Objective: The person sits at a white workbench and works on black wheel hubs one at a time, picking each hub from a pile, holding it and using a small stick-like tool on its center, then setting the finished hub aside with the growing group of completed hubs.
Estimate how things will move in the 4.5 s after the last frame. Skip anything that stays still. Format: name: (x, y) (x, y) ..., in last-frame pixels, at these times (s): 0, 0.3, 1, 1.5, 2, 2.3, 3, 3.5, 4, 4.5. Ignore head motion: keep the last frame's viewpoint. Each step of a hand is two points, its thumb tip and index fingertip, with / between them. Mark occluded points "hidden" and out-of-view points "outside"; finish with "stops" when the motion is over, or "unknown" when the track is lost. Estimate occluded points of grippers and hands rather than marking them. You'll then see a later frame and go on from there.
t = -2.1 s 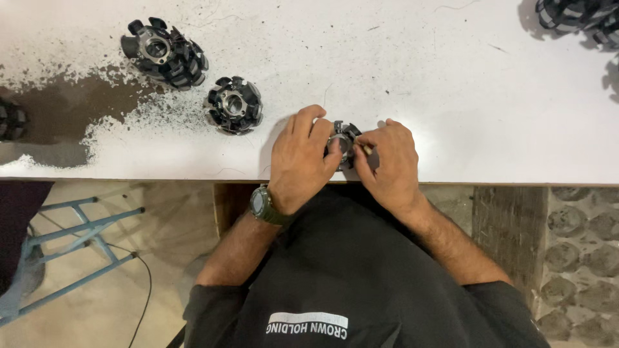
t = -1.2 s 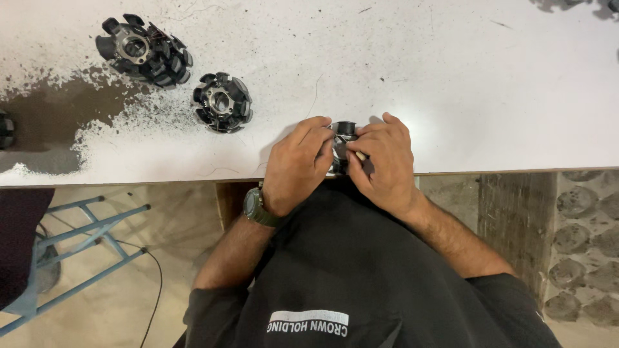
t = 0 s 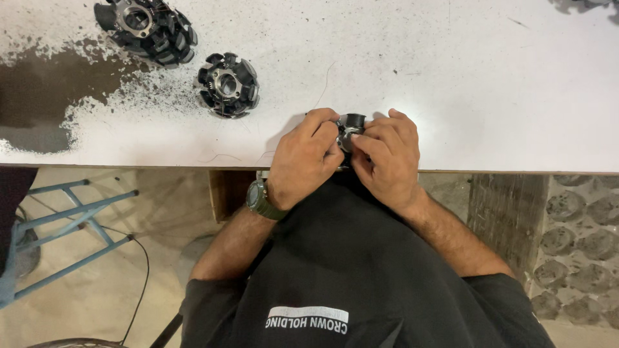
small blade tool with cream handle: (359, 148) (412, 115) (398, 126) (365, 141) (362, 139) (362, 137) (360, 135) (370, 131) (368, 128) (368, 122)
black hub with metal center: (348, 140) (389, 123) (457, 67) stops
black hub with metal center: (226, 84) (227, 80) (340, 129) stops
left hand: (333, 142)/(335, 132) (283, 120)/(256, 87) (364, 149)/(342, 100) (340, 133)/(338, 123) (342, 136)/(340, 126) (340, 129)/(335, 127) (339, 128)/(335, 125) (336, 130)/(326, 117) (332, 124)/(330, 110) (334, 126)/(335, 115)
right hand: (355, 142)/(355, 137) (402, 112)/(410, 106) (397, 133)/(411, 123) (361, 141)/(365, 132) (357, 137)/(360, 129) (358, 138)/(361, 128) (358, 135)/(358, 126) (365, 128)/(370, 120) (360, 128)/(365, 123) (359, 125)/(364, 117)

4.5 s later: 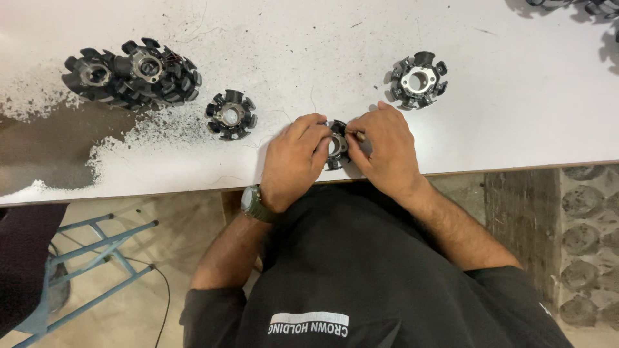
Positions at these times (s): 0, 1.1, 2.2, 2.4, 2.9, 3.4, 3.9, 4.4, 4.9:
small blade tool with cream handle: (357, 135) (351, 154) (413, 104) (360, 142) (351, 148) stops
black hub with metal center: (332, 145) (337, 149) (402, 98) stops
black hub with metal center: (230, 115) (230, 115) (314, 144) (321, 147) (319, 147) (324, 146) (321, 147) (326, 145) (327, 146)
left hand: (326, 142)/(326, 131) (321, 151)/(319, 144) (335, 166)/(308, 112) (338, 163)/(315, 134) (300, 170)/(295, 155) (326, 151)/(320, 144) (325, 155)/(322, 147) (326, 146)/(321, 144) (326, 146)/(323, 144)
right hand: (349, 139)/(352, 131) (346, 151)/(346, 146) (405, 105)/(410, 99) (361, 145)/(367, 136) (345, 148)/(345, 141) (346, 155)/(347, 146) (341, 154)/(340, 146) (347, 153)/(346, 144) (346, 151)/(342, 143)

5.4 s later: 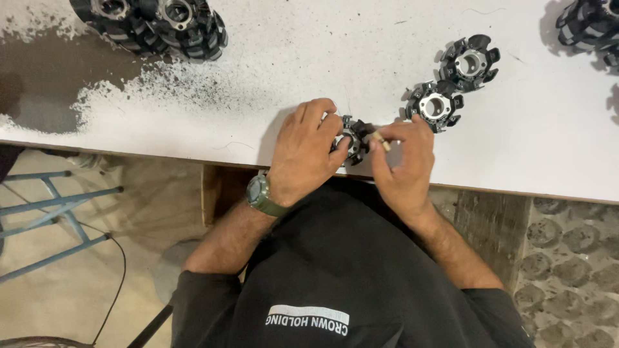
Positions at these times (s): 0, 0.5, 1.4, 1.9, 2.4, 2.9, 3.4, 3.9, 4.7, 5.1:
small blade tool with cream handle: (379, 139) (374, 140) (365, 147) (369, 151) (365, 152) (362, 151) (479, 149) (501, 149) outside (575, 156)
black hub with metal center: (469, 64) (469, 64) (469, 64) (469, 64) (469, 64) (469, 64) (469, 64) (469, 64) outside hidden
black hub with metal center: (434, 105) (434, 105) (434, 105) (434, 105) (434, 105) (434, 105) (434, 105) (526, 127) outside hidden
black hub with metal center: (348, 141) (346, 142) (348, 143) (351, 144) (352, 144) (352, 144) (360, 143) (427, 111) outside hidden
left hand: (343, 141)/(334, 128) (338, 134)/(340, 121) (336, 136)/(339, 124) (338, 137)/(339, 129) (336, 136)/(338, 125) (335, 142)/(334, 135) (384, 166)/(378, 108) (436, 134)/(455, 74) (604, 206)/outside (362, 138)/(366, 92)
right hand: (378, 141)/(386, 132) (366, 142)/(370, 133) (358, 146)/(361, 138) (362, 150)/(367, 144) (359, 150)/(363, 142) (355, 147)/(358, 140) (470, 152)/(490, 151) (495, 154)/(516, 152) outside unknown

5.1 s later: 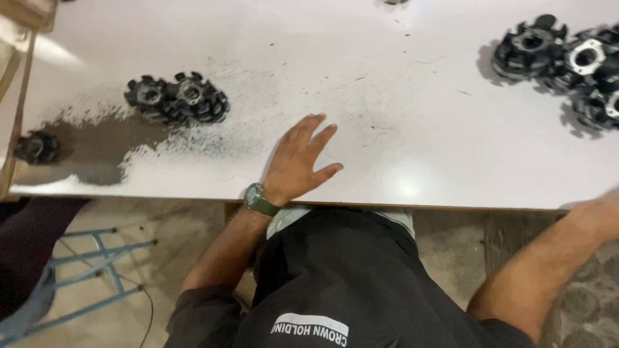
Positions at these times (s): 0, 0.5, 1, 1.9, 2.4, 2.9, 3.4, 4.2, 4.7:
small blade tool with cream handle: (531, 167) (383, 147) (316, 185) (391, 176) (358, 184) (358, 184) (356, 185) (355, 188) (361, 179)
black hub with metal center: (192, 93) (196, 92) (237, 123) (332, 168) (334, 173) stops
left hand: (342, 171)/(339, 134) (230, 96)/(175, 75) (252, 164)/(222, 102) (347, 192)/(343, 156) (338, 180)/(331, 170) (337, 179)/(335, 171) (340, 183)/(338, 175) (337, 178)/(334, 174) (331, 172)/(332, 157)

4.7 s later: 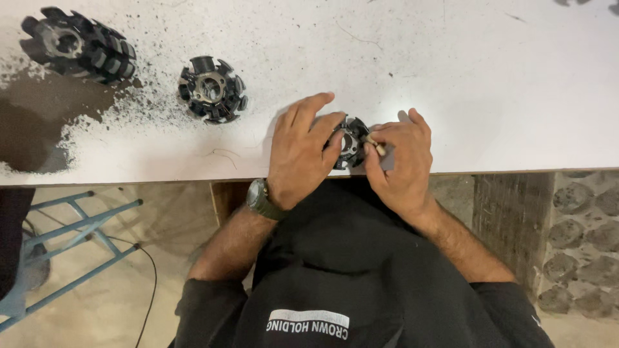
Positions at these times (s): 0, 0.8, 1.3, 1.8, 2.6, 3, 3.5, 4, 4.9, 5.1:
small blade tool with cream handle: (374, 144) (363, 154) (360, 155) (363, 152) (414, 129) (359, 132) (363, 139) (356, 140) stops
black hub with metal center: (346, 142) (370, 151) (357, 153) (349, 161) (474, 99) stops
black hub with metal center: (211, 89) (211, 89) (211, 89) (211, 89) (318, 133) (328, 130) (335, 132) stops
left hand: (337, 137)/(338, 118) (335, 138)/(334, 129) (330, 147)/(328, 141) (324, 161)/(324, 155) (327, 157)/(323, 82) (337, 135)/(328, 126) (336, 147)/(335, 130) (330, 132)/(328, 123) (335, 132)/(329, 130) (334, 133)/(329, 130)
right hand: (371, 144)/(378, 137) (357, 154)/(361, 147) (355, 151)/(358, 147) (364, 145)/(364, 141) (413, 134)/(427, 128) (357, 133)/(362, 125) (356, 140)/(359, 130) (351, 139)/(353, 131) stops

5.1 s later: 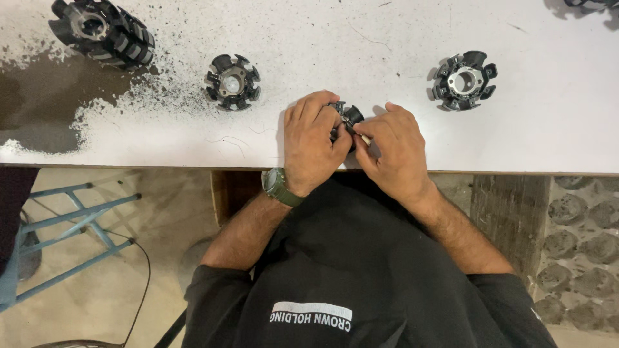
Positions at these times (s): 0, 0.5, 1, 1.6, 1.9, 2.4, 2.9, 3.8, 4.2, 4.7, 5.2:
small blade tool with cream handle: (363, 136) (376, 131) (371, 127) (368, 128) (363, 138) (361, 141) (356, 144) (452, 97) (355, 140) stops
black hub with metal center: (341, 128) (338, 130) (341, 129) (339, 133) (345, 136) (344, 136) (345, 137) (448, 85) stops
black hub with metal center: (232, 82) (232, 82) (232, 82) (232, 82) (232, 82) (232, 82) (232, 82) (328, 133) stops
left hand: (341, 129)/(336, 125) (322, 123)/(313, 114) (337, 123)/(331, 115) (328, 135)/(332, 126) (333, 129)/(335, 117) (326, 131)/(326, 125) (329, 140)/(330, 132) (340, 158)/(345, 98) (332, 136)/(327, 124) (330, 138)/(329, 128) (328, 132)/(322, 133)
right hand: (357, 136)/(359, 128) (369, 131)/(375, 124) (363, 126)/(368, 120) (360, 129)/(363, 121) (356, 139)/(360, 128) (353, 140)/(355, 131) (352, 140)/(351, 131) (442, 99)/(453, 92) (351, 142)/(355, 131) (347, 141)/(347, 129) (348, 139)/(348, 130)

